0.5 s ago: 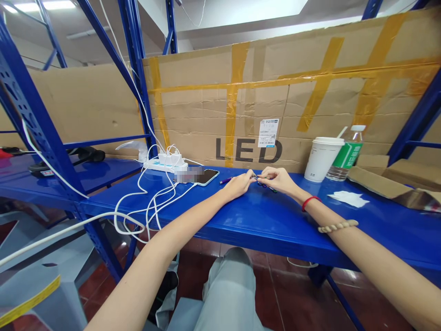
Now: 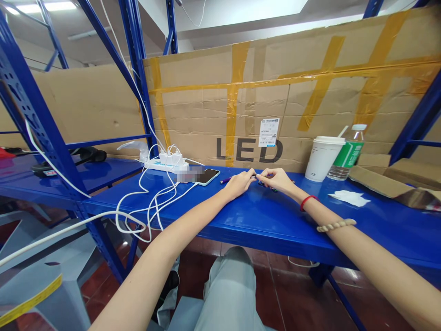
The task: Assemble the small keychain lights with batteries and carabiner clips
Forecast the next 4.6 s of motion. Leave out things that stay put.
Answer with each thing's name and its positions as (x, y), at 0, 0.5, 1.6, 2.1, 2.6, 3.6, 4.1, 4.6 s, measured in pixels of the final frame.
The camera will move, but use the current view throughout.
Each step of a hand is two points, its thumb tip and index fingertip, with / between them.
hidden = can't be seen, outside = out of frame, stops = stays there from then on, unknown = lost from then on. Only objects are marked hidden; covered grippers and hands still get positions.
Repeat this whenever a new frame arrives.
right hand: (255, 176)/(260, 182) (255, 175)/(257, 174) (258, 180)/(258, 180) (257, 182)/(262, 183) (255, 178)/(262, 182) (256, 175)/(255, 174) (259, 185)/(263, 185) (256, 182)/(261, 185)

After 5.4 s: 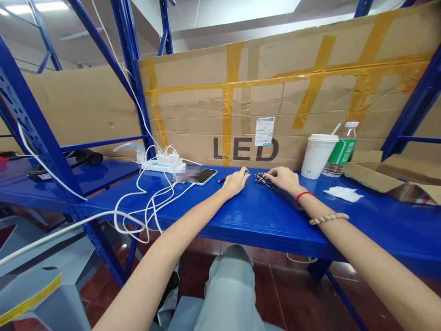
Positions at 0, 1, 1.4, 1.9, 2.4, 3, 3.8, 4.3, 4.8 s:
small black keychain light: (247, 172) (247, 173) (248, 173) (248, 173) (248, 172) (250, 171) (251, 172) (253, 176) (254, 177)
right hand: (264, 174)/(267, 178) (265, 181)/(262, 180) (263, 181)/(264, 182) (262, 178)/(263, 178) (259, 176)/(258, 173) (252, 173)/(252, 172) (252, 175)/(251, 173) (254, 179)/(253, 176) (254, 180)/(255, 180)

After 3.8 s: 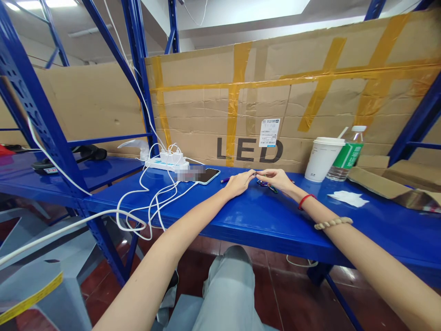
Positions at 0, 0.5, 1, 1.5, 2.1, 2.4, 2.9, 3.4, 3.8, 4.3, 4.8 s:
right hand: (256, 177)/(255, 174) (258, 180)/(257, 177) (258, 181)/(259, 182) (258, 177)/(256, 175) (259, 180)/(258, 179) (258, 181)/(258, 180) (258, 182)/(261, 182) (258, 182)/(262, 182) (258, 181)/(263, 183) (256, 178)/(263, 184) (255, 172)/(259, 176)

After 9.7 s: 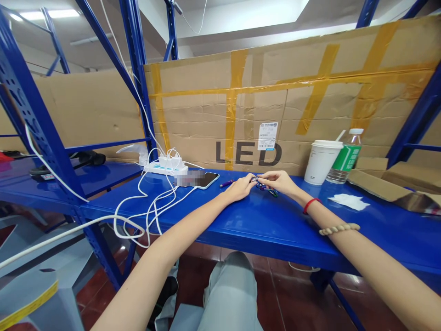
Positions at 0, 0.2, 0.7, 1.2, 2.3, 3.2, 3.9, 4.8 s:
left hand: (257, 182)/(257, 181) (256, 181)/(258, 186) (257, 184)/(260, 185) (256, 184)/(259, 181) (257, 186)/(258, 185) (257, 185)/(259, 185) (255, 179)/(256, 189) (250, 179)/(249, 185)
right hand: (258, 181)/(256, 180) (258, 183)/(257, 182) (258, 186)/(262, 187) (255, 183)/(262, 188) (257, 187)/(262, 188) (254, 184)/(260, 188) (251, 185)/(257, 188) (249, 184)/(250, 184)

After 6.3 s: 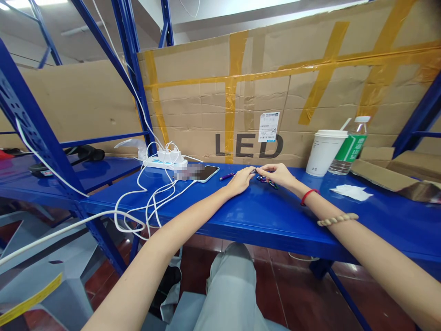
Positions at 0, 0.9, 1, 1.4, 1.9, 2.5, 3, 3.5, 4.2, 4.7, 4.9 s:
small black keychain light: (255, 170) (257, 171) (258, 173) (257, 173) (256, 173) (257, 174) (256, 174) (254, 176) (252, 179) (253, 182) (253, 182)
small green keychain light: hidden hidden hidden hidden hidden hidden hidden (265, 172) (265, 172) (265, 167) (255, 174)
left hand: (255, 174)/(259, 173) (257, 174)/(260, 177) (258, 176)/(259, 178) (258, 178)/(260, 178) (256, 176)/(259, 176) (258, 177)/(258, 179) (256, 175)/(258, 176) (255, 178)/(257, 177) (246, 178)/(255, 179) (249, 169)/(250, 170) (253, 172)/(253, 178)
right hand: (256, 170)/(257, 174) (258, 173)/(257, 171) (259, 175)/(259, 173) (257, 176)/(259, 178) (253, 173)/(257, 180) (259, 177)/(258, 175) (255, 173)/(258, 176) (277, 168)/(274, 168) (266, 175)/(262, 175) (268, 171)/(266, 168) (258, 175)/(257, 170)

